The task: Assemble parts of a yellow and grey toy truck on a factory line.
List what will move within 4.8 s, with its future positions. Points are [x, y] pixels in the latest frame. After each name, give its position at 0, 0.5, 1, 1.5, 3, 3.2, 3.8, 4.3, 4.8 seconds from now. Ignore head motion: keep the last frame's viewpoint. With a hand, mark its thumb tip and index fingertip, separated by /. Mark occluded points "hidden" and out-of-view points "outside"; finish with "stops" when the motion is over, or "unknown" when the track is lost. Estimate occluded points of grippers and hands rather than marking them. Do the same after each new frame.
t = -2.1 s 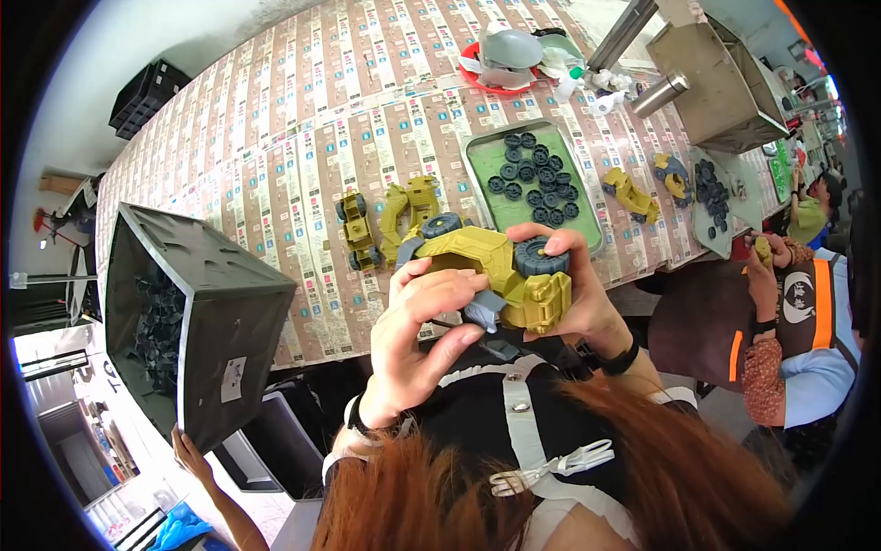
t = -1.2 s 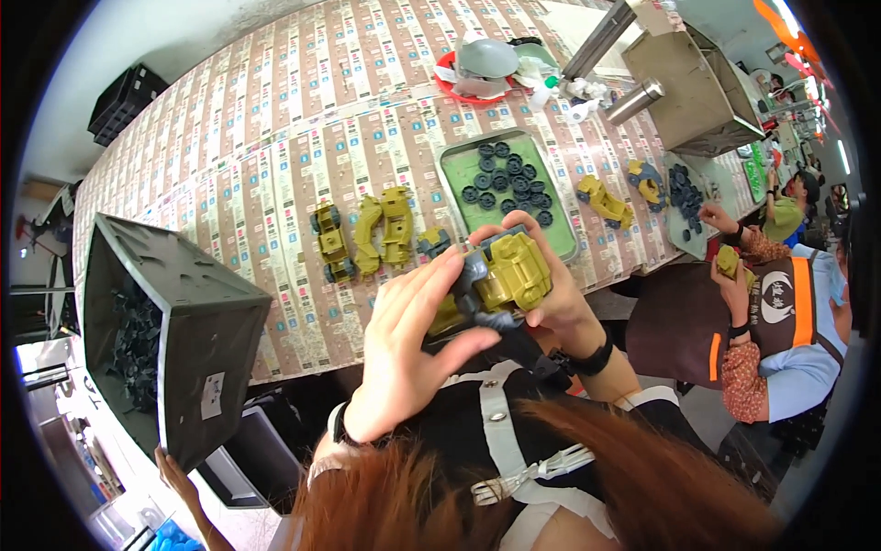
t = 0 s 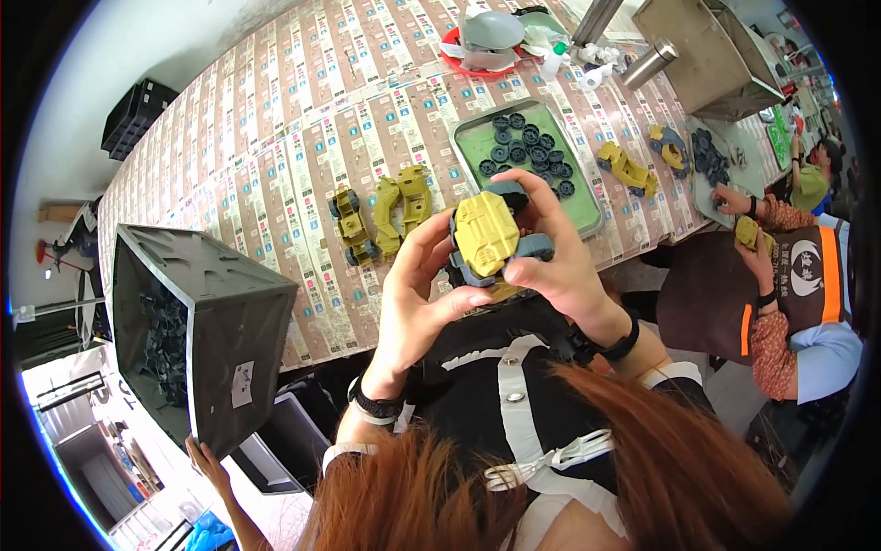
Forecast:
yellow and grey toy truck: [490, 244] [493, 261] [472, 260] [485, 277] [452, 240] [447, 245] [434, 244] [410, 252] [430, 248]
left hand: [493, 301]/[448, 210] [466, 280]/[457, 216] [475, 270]/[419, 199] [514, 319]/[437, 220] [380, 232]/[397, 204] [373, 246]/[382, 219] [363, 256]/[373, 215] [396, 288]/[377, 236] [433, 287]/[410, 242]
right hand: [497, 275]/[499, 178] [552, 203]/[472, 175] [505, 265]/[481, 176] [540, 292]/[486, 199] [510, 282]/[528, 220] [507, 280]/[516, 205] [501, 289]/[499, 208] [476, 289]/[456, 247] [492, 275]/[478, 239]

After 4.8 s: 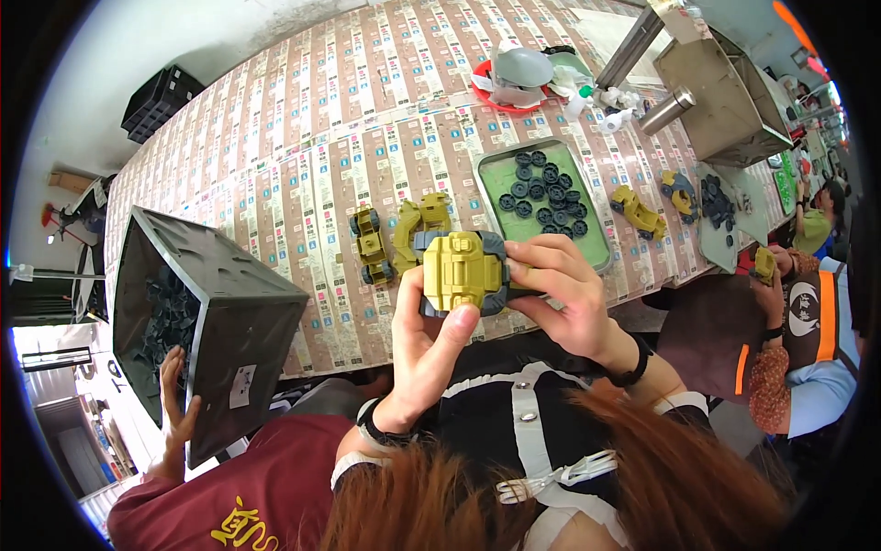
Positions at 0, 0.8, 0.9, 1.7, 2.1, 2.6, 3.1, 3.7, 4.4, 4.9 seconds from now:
yellow and grey toy truck: [465, 273] [488, 274] [492, 276] [496, 263] [493, 263] [470, 270] [459, 279] [455, 287] [460, 273] [473, 280]
left hand: [469, 308]/[448, 265] [469, 298]/[462, 273] [470, 297]/[463, 272] [427, 238]/[443, 218] [369, 235]/[410, 201] [456, 275]/[460, 240] [472, 285]/[512, 251] [468, 293]/[481, 264] [419, 265]/[435, 257] [432, 260]/[450, 255]
right hand: [516, 303]/[510, 268] [514, 316]/[514, 263] [510, 317]/[512, 256] [513, 302]/[524, 247] [519, 306]/[541, 259] [502, 321]/[520, 261] [486, 312]/[496, 257] [489, 314]/[497, 265] [496, 300]/[504, 262] [497, 309]/[502, 268]

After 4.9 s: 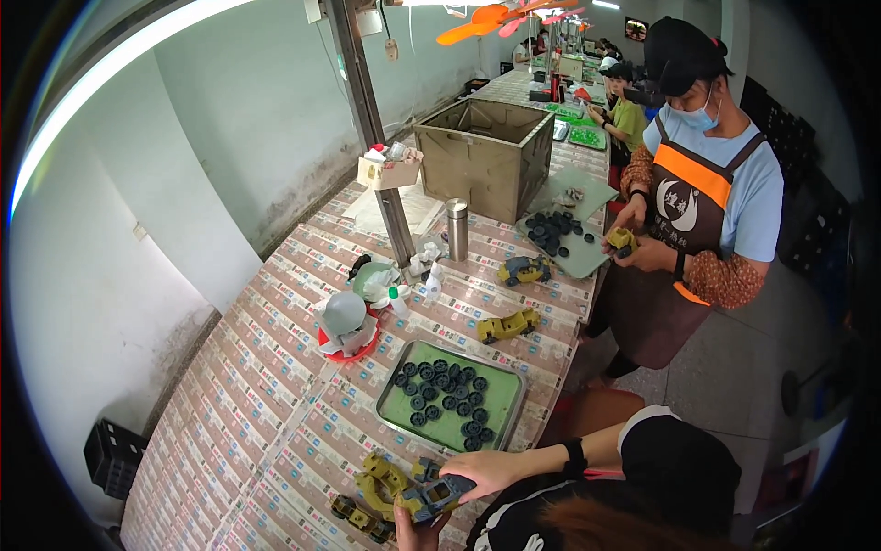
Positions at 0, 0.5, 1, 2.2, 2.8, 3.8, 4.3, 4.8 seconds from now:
yellow and grey toy truck: [434, 496] [438, 500] [436, 499] [431, 472] [434, 468] [430, 476] [434, 486] [436, 485]
left hand: [397, 506]/[408, 491] [408, 506]/[409, 493] [388, 505]/[410, 490] [407, 509]/[415, 496] [407, 513]/[410, 503] [405, 530]/[406, 521] [399, 532]/[400, 523] [393, 537]/[393, 528]
right hand: [464, 499]/[442, 475] [465, 497]/[441, 480] [460, 498]/[434, 477] [467, 477]/[449, 448] [458, 461]/[436, 441] [460, 464]/[434, 445] [460, 480]/[434, 461] [461, 477]/[434, 460]

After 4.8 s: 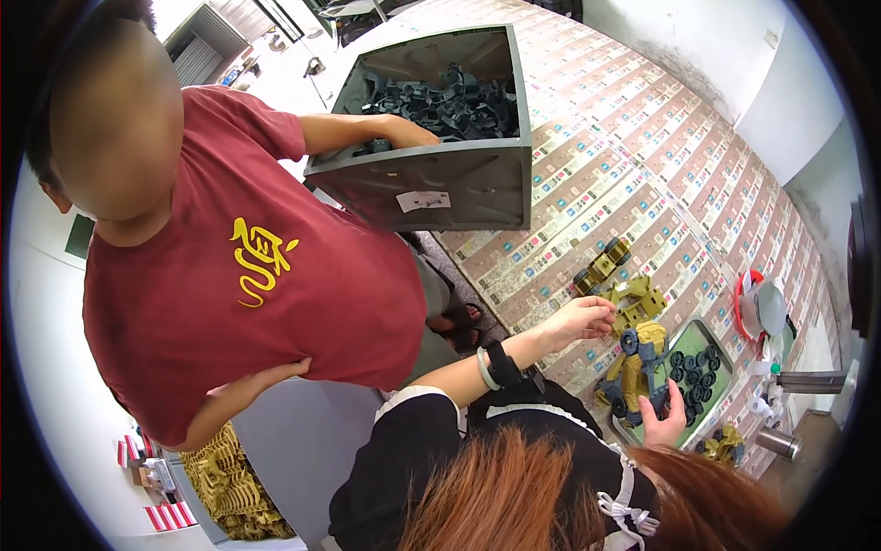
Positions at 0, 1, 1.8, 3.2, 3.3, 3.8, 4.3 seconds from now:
left hand: [606, 309]/[613, 311] [597, 300]/[605, 302] [433, 212]/[436, 208] [432, 222]/[428, 223] stops

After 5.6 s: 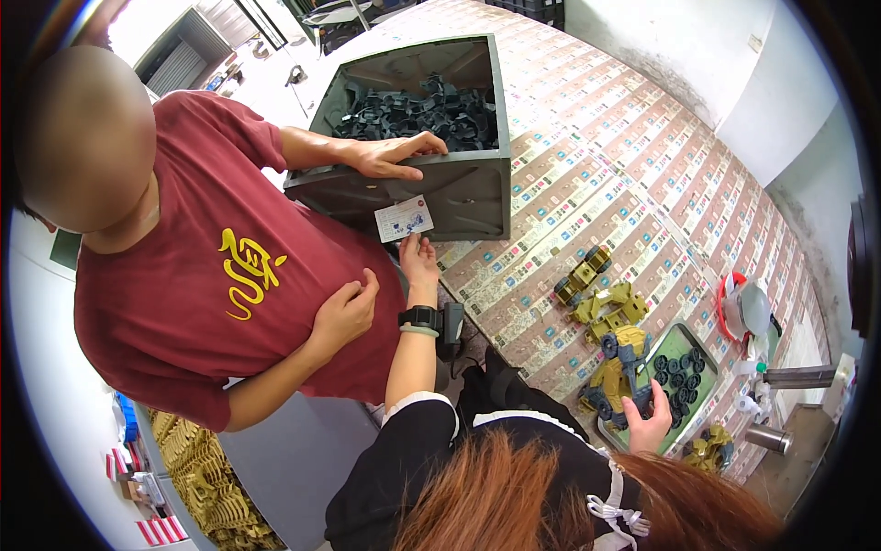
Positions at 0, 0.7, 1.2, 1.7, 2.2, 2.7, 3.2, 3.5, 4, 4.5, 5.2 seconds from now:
yellow and grey toy truck: [626, 375] [627, 376] [627, 374] [618, 364] [609, 358] [627, 376] [630, 376] [625, 378] [626, 383] [630, 363] [640, 419]
right hand: [626, 402]/[652, 381] [626, 405]/[652, 384] [626, 403]/[651, 384] [617, 392]/[645, 372] [601, 394]/[629, 374] [639, 375]/[652, 359] [641, 379]/[645, 368] [636, 380]/[644, 373] [639, 379]/[646, 371] [613, 407]/[645, 382] [629, 443]/[642, 438]

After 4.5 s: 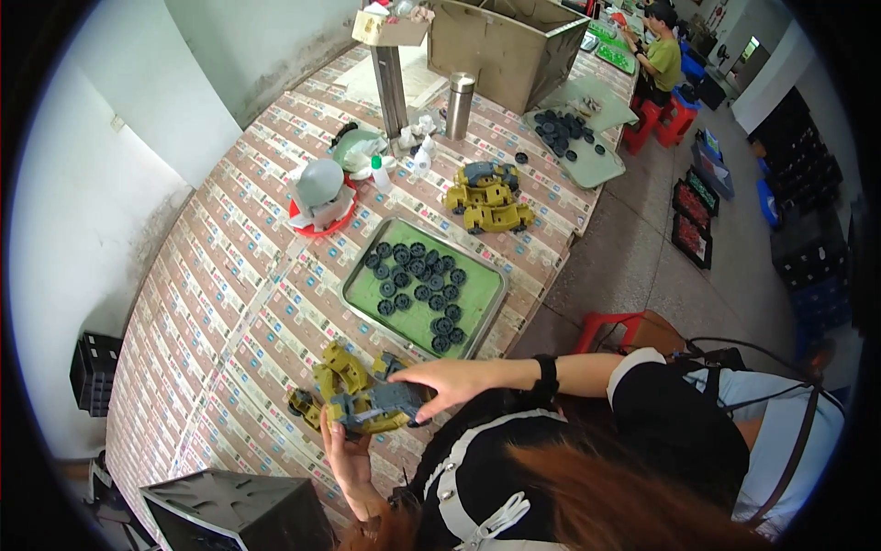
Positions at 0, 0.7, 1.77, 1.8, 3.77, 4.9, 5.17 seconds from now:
yellow and grey toy truck: [376, 405] [441, 339] [509, 326] [512, 323] [551, 79] [358, 297] [313, 246]
pair of yellow truck body shells: [341, 371] [344, 382] [322, 392] [321, 391] [515, 205] stops
left hand: [335, 425]/[325, 404] [362, 416]/[343, 411] [329, 385]/[318, 386] [327, 384]/[316, 385] [369, 408]/[365, 404] [208, 233]/[201, 211] [248, 248]/[248, 234]
right hand: [423, 421]/[392, 379] [467, 351]/[463, 324] [523, 344]/[529, 328] [526, 341]/[532, 325] [571, 88]/[561, 89] [395, 302]/[382, 306] [341, 270]/[340, 257]

